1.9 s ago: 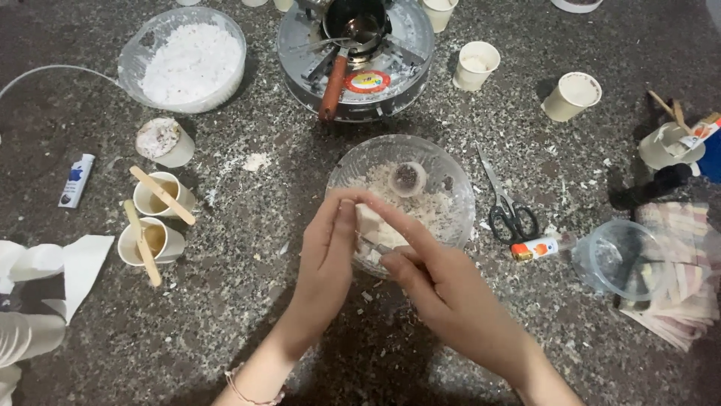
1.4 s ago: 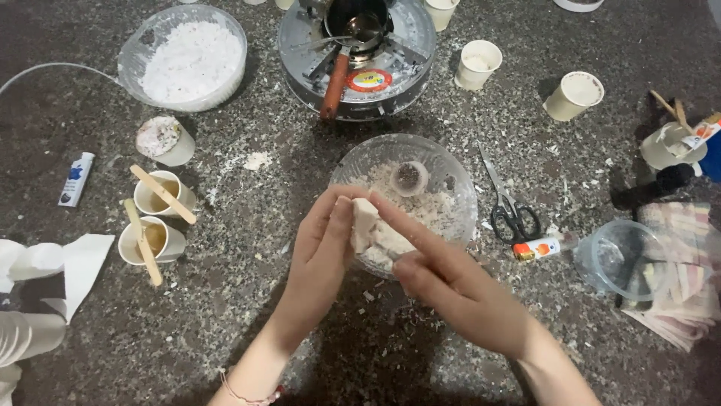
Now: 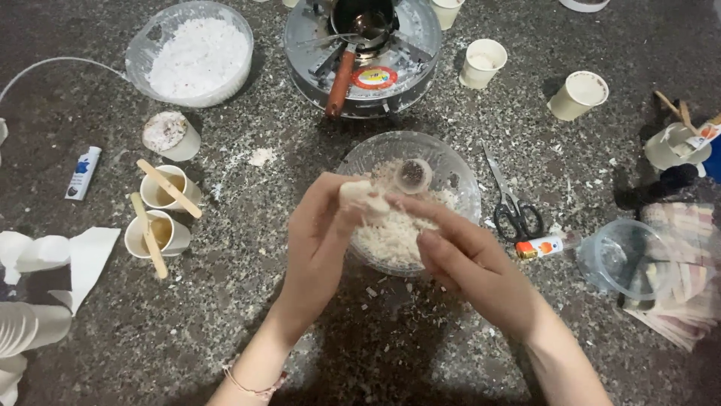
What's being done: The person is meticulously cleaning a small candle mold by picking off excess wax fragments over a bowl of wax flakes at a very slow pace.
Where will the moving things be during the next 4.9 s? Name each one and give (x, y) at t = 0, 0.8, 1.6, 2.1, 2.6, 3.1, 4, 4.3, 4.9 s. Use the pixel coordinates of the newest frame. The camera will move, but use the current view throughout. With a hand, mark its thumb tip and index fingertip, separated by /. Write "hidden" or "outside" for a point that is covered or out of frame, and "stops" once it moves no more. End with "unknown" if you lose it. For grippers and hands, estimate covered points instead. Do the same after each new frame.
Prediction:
small white wax candle with wick: (363, 197) (378, 211) (384, 216) (382, 218) (384, 217) (379, 217) (378, 205) (387, 205) (386, 207)
left hand: (358, 205)/(374, 194) (369, 210)/(389, 220) (383, 217)/(395, 230) (383, 223)/(395, 232) (383, 222)/(394, 229) (381, 221)/(390, 229) (385, 218)/(387, 200) (384, 220)/(381, 197) (388, 228)/(380, 209)
right hand: (424, 238)/(392, 201) (409, 240)/(394, 200) (413, 231)/(397, 215) (411, 236)/(400, 230) (411, 237)/(396, 223) (411, 238)/(402, 228) (416, 232)/(392, 192) (401, 241)/(388, 185) (402, 239)/(384, 207)

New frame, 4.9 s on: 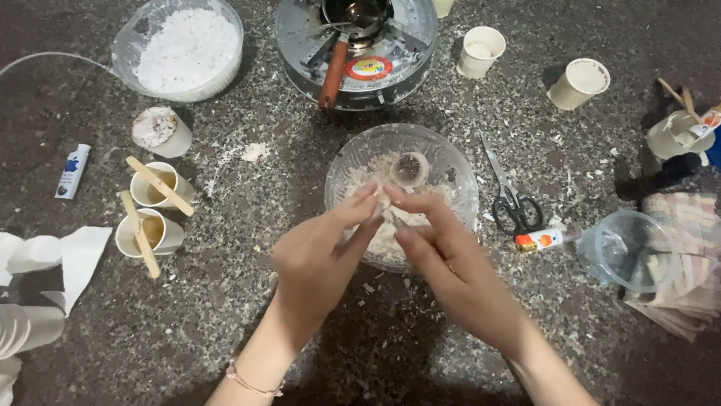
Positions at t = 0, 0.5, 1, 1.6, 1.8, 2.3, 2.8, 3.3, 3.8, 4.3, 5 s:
small metal carving blade: (397, 221) (400, 216) (399, 216) (400, 218) (390, 231) (400, 217) (396, 230) (389, 237) stops
left hand: (384, 224)/(376, 205) (386, 225)/(379, 212) (388, 227)/(379, 217) (390, 229)/(378, 217) (382, 224)/(373, 216) (386, 229)/(379, 225) (386, 236)/(375, 225) (380, 233)/(372, 231) (379, 229)/(372, 228) stops
right hand: (399, 236)/(380, 203) (409, 232)/(387, 211) (406, 231)/(387, 217) (409, 235)/(388, 216) (400, 249)/(378, 209) (407, 235)/(388, 214) (403, 245)/(380, 216) (399, 255)/(376, 211) stops

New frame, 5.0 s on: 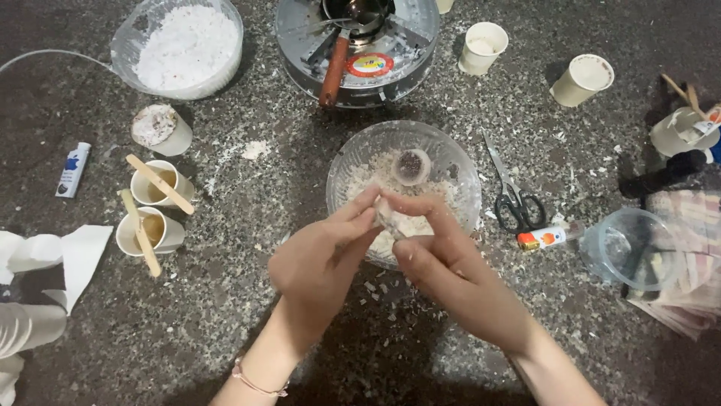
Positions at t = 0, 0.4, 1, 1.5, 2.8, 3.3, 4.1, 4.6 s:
small white wax candle with wick: (384, 210) (385, 214) (383, 211) (381, 212) (381, 213) (385, 213) (392, 213) (382, 192)
small metal carving blade: (392, 228) (395, 225) (390, 232) (388, 233) (386, 236) (393, 226) (400, 213) (435, 199)
left hand: (383, 223)/(375, 218) (387, 228)/(377, 225) (379, 221)/(373, 220) (380, 223)/(373, 224) (378, 222)/(370, 223) (381, 227)/(372, 228) (391, 224)/(383, 221) (387, 212)/(374, 176)
right hand: (397, 248)/(378, 210) (403, 244)/(383, 218) (399, 253)/(378, 206) (398, 253)/(379, 217) (398, 254)/(375, 210) (400, 244)/(382, 215) (408, 231)/(390, 213) (439, 210)/(423, 194)

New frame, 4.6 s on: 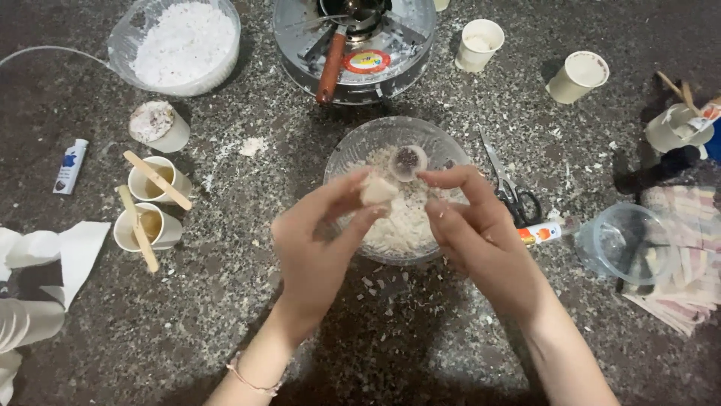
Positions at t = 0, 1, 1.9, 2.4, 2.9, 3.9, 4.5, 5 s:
small metal carving blade: (430, 196) (408, 210) (408, 213) (415, 206) (408, 209) (417, 210) (411, 204) (399, 208)
left hand: (382, 209)/(369, 174) (366, 202)/(373, 172) (366, 199)/(375, 174) (368, 202)/(377, 177) (361, 199)/(374, 176) (360, 196)/(361, 182) (385, 212)/(366, 151) (378, 206)/(372, 155)
right hand: (434, 207)/(418, 192) (418, 230)/(392, 170) (418, 235)/(398, 194) (421, 222)/(403, 204) (417, 228)/(397, 201) (412, 222)/(396, 175) (417, 215)/(400, 189) (403, 224)/(387, 190)

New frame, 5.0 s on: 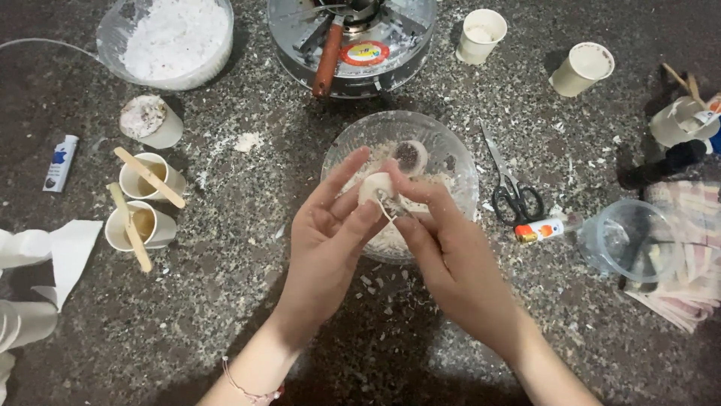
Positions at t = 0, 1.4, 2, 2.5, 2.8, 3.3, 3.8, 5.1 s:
small white wax candle with wick: (376, 191) (374, 193) (379, 194) (381, 199) (384, 203) (384, 203) (388, 205) (382, 196)
small metal carving blade: (394, 208) (411, 198) (404, 216) (397, 215) (408, 206) (402, 210) (408, 205) (396, 221)
left hand: (372, 206)/(367, 152) (384, 217)/(368, 170) (385, 220)/(375, 183) (385, 224)/(374, 195) (390, 225)/(378, 205) (386, 227)/(375, 206) (392, 228)/(382, 205) (381, 221)/(374, 196)
right hand: (398, 224)/(382, 189) (416, 217)/(398, 190) (408, 227)/(390, 187) (407, 234)/(388, 192) (415, 222)/(395, 199) (413, 231)/(395, 200) (414, 223)/(398, 199) (405, 239)/(388, 193)

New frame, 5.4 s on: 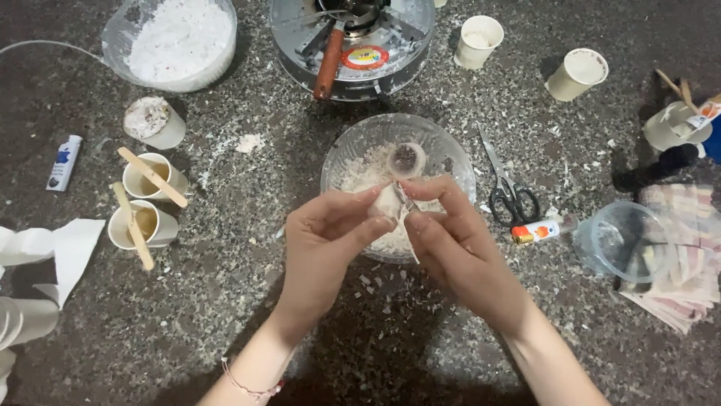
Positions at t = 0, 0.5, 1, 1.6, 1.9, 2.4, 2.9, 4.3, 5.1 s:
small white wax candle with wick: (386, 203) (383, 197) (386, 200) (378, 186) (381, 193) (388, 203) (382, 198) stops
small metal carving blade: (408, 202) (393, 215) (402, 203) (405, 203) (392, 216) (401, 206) (391, 214) stops
left hand: (388, 224)/(380, 199) (382, 220)/(374, 193) (388, 222)/(379, 195) (375, 205)/(370, 189) (377, 218)/(369, 189) (383, 228)/(374, 204) (380, 222)/(370, 197) (375, 214)/(365, 189) (377, 216)/(369, 190)
right hand: (414, 218)/(400, 205) (405, 235)/(390, 197) (406, 221)/(396, 203) (409, 212)/(401, 157) (399, 234)/(382, 171) (407, 224)/(387, 194) (402, 231)/(383, 184) (396, 234)/(377, 174) (398, 233)/(380, 181)

